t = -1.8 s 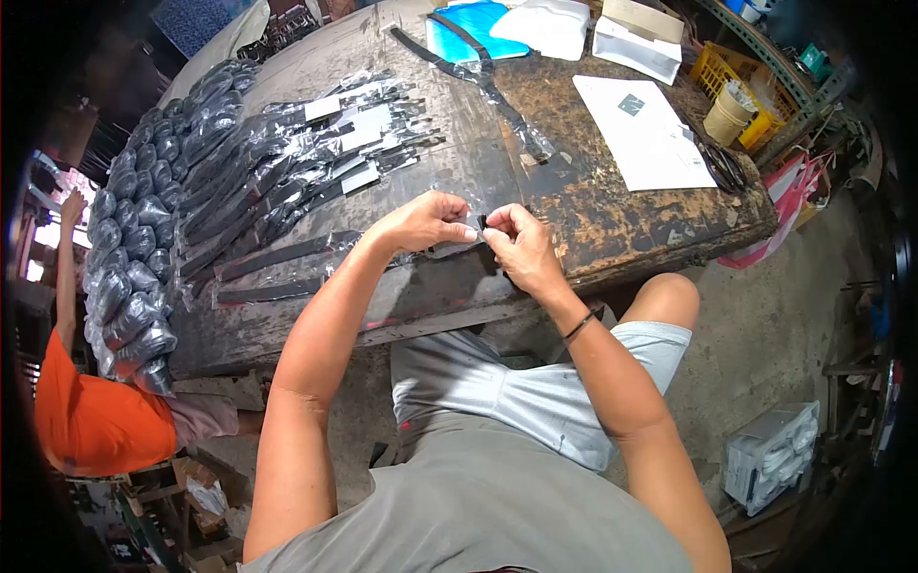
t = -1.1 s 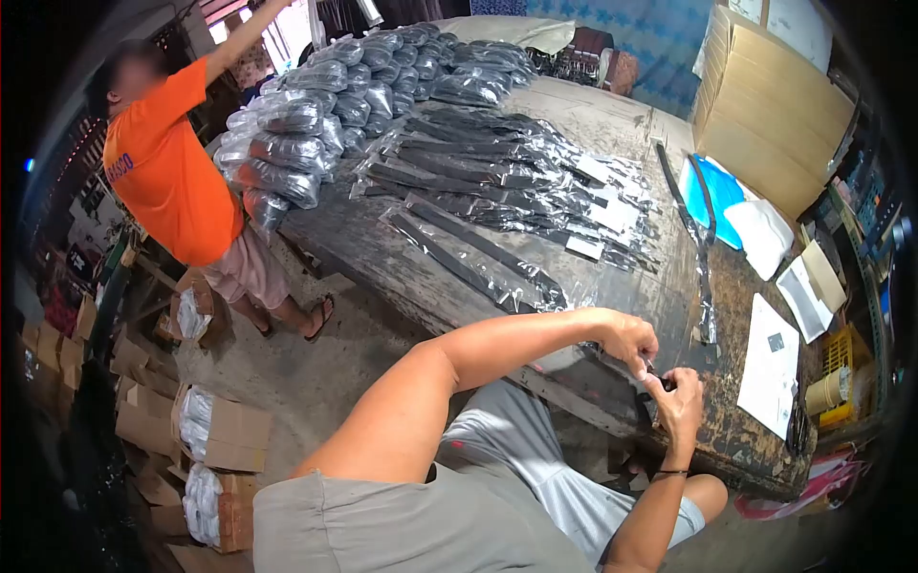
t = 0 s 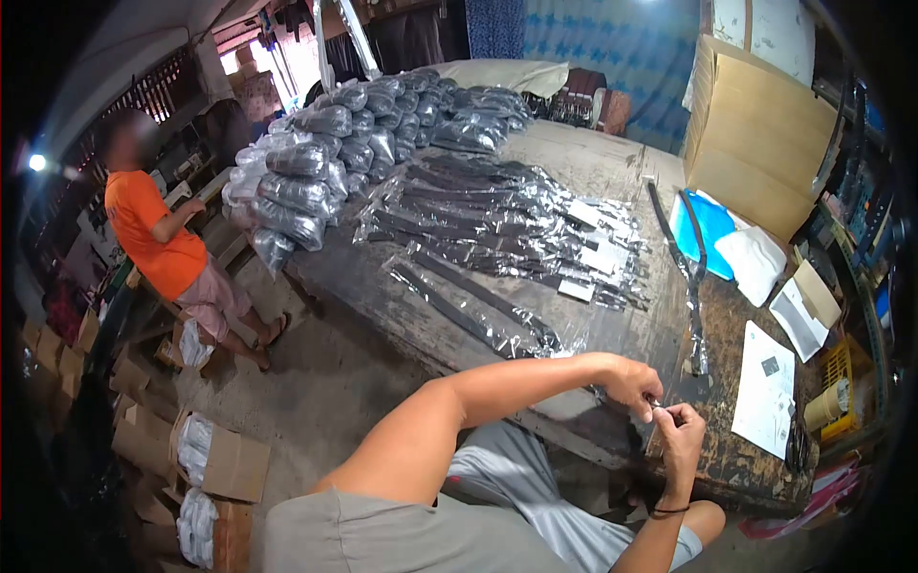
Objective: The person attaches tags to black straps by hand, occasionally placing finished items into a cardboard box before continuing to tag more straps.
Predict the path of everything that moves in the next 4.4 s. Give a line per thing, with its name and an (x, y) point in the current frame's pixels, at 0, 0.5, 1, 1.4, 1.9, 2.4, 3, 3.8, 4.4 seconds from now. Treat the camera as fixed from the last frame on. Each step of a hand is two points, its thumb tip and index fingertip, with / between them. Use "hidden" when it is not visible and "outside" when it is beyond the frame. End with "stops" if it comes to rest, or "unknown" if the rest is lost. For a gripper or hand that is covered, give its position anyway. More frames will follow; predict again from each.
black Y-shaped strap in clear plastic sleeve: (538, 344) (552, 343) (577, 354) (582, 361) (580, 358) (574, 355) (677, 400) (562, 190) hidden
left hand: (646, 419)/(646, 405) (658, 409)/(648, 393) (664, 398)/(653, 389) (670, 400)/(660, 393) (671, 389)/(661, 393) (660, 412)/(676, 374) (547, 384)/(603, 333) (437, 179)/(455, 129) (477, 263)/(465, 220)
right hand: (663, 410)/(665, 416) (678, 401)/(673, 412) (700, 398)/(699, 400) (704, 402)/(704, 405) (669, 401)/(677, 391) (701, 405)/(699, 407) unknown

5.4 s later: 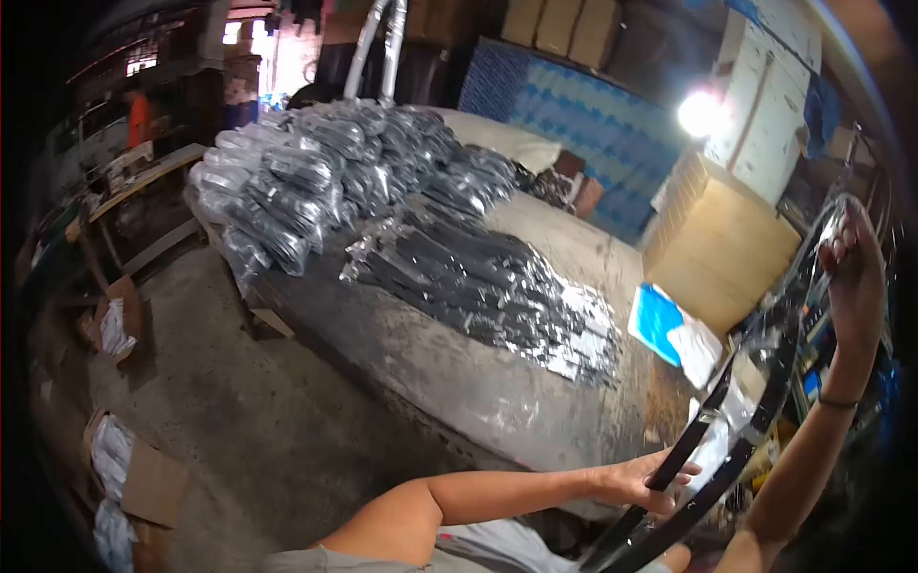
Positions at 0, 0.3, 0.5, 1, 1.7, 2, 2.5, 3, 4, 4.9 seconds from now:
black Y-shaped strap in clear plastic sleeve: (767, 358) (778, 392) (758, 430) (520, 406) (522, 407) (522, 407) (522, 407) (522, 407) (513, 398) (536, 415)
small gray rectangular hang tag: (708, 433) (708, 433) (708, 433) (708, 433) (708, 433) (712, 428) (663, 419) (632, 498) (630, 454) hidden
left hand: (668, 504)/(698, 438) (624, 547)/(689, 509) (588, 521)/(627, 498) (416, 337)/(461, 305) (528, 430)/(521, 398) (522, 433)/(515, 399) (603, 440)/(613, 414) (623, 497)/(621, 497) (622, 467)/(632, 439) (609, 454)/(609, 439)

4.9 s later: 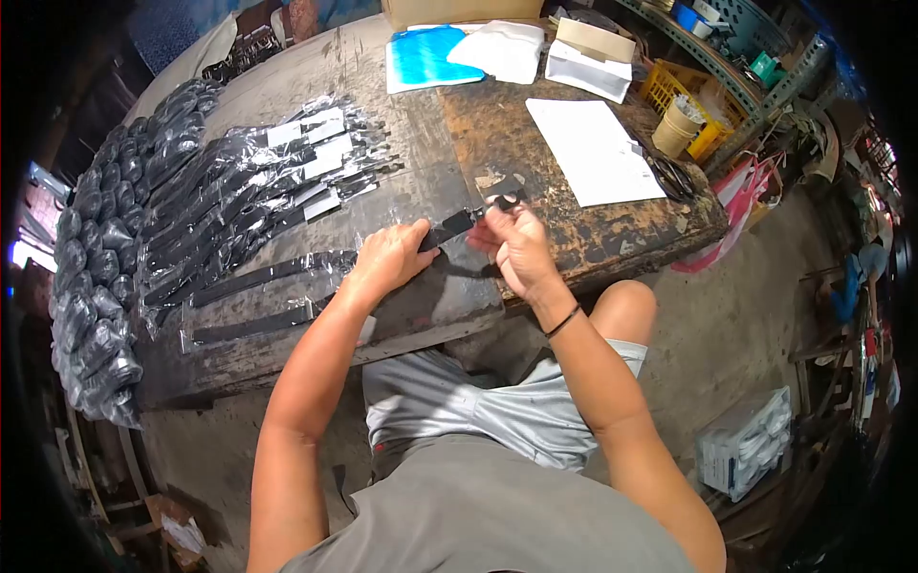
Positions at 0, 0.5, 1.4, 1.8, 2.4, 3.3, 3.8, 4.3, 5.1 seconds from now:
small gray rectangular hang tag: hidden hidden hidden hidden (444, 267) (456, 259) (458, 262) (463, 268) (494, 232)
left hand: (434, 253)/(418, 238) (421, 230)/(403, 231) (463, 238)/(445, 226) (467, 232)/(456, 210) (469, 226)/(458, 226) (461, 238)/(462, 229) (470, 242)/(466, 239) (474, 245)/(468, 239) (468, 207)/(470, 216)
right hand: (497, 204)/(494, 203) (489, 209)/(477, 219) (482, 213)/(472, 217) (482, 225)/(478, 217) (520, 217)/(506, 211) (489, 236)/(481, 223) (495, 236)/(494, 218) (494, 239)/(495, 226) (518, 233)/(510, 219)

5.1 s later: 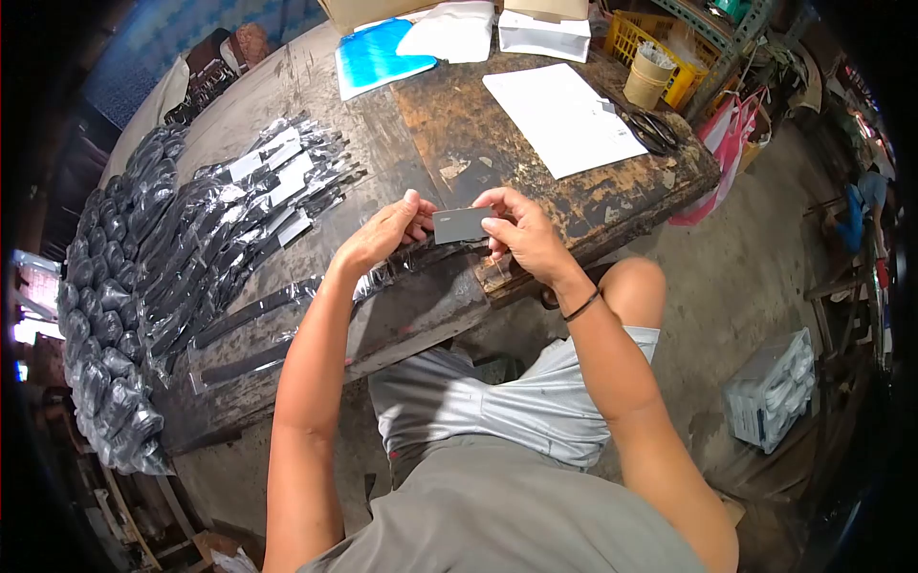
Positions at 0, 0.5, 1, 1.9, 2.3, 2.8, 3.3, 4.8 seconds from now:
black Y-shaped strap in clear plastic sleeve: (316, 295) (307, 298) (304, 303) (301, 306) stops
small gray rectangular hang tag: (462, 225) (465, 219) (454, 228) (420, 244) (419, 248) (419, 250) (416, 252) (419, 234)
left hand: (429, 205)/(437, 212) (421, 251)/(413, 253) (416, 261)/(411, 255) (418, 258)/(412, 247) (418, 259)/(413, 244) (417, 257)/(412, 246) (427, 253)/(416, 249) (430, 258)/(410, 252)
right hand: (486, 222)/(476, 209) (487, 220)/(485, 207) (480, 227)/(474, 217) (444, 246)/(451, 240) (451, 240)/(452, 237) (449, 238)/(449, 236) (437, 250)/(441, 229) (478, 214)/(491, 200)

